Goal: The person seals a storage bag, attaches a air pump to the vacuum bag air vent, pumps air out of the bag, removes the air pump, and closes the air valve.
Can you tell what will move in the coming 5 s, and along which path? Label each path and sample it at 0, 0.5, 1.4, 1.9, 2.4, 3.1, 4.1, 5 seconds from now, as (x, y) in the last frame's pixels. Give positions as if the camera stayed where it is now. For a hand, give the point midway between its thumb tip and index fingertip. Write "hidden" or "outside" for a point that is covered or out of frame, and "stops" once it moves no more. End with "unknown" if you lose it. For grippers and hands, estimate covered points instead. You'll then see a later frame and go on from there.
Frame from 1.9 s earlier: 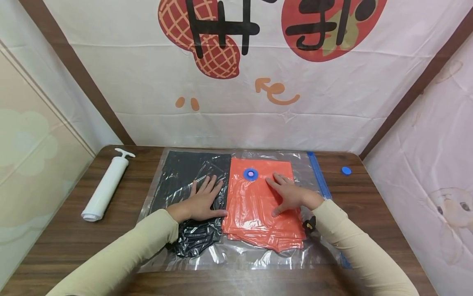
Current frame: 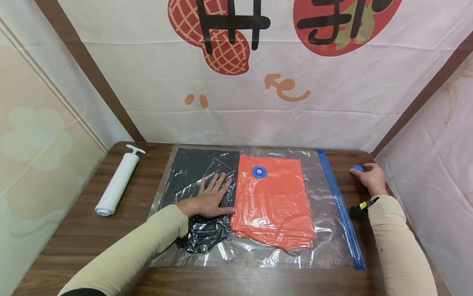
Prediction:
small round blue valve cap: (358, 169) (357, 167) (308, 156) (279, 162) (260, 169) stops
right hand: (348, 167) (346, 167) (297, 158) (266, 162) (249, 169) stops

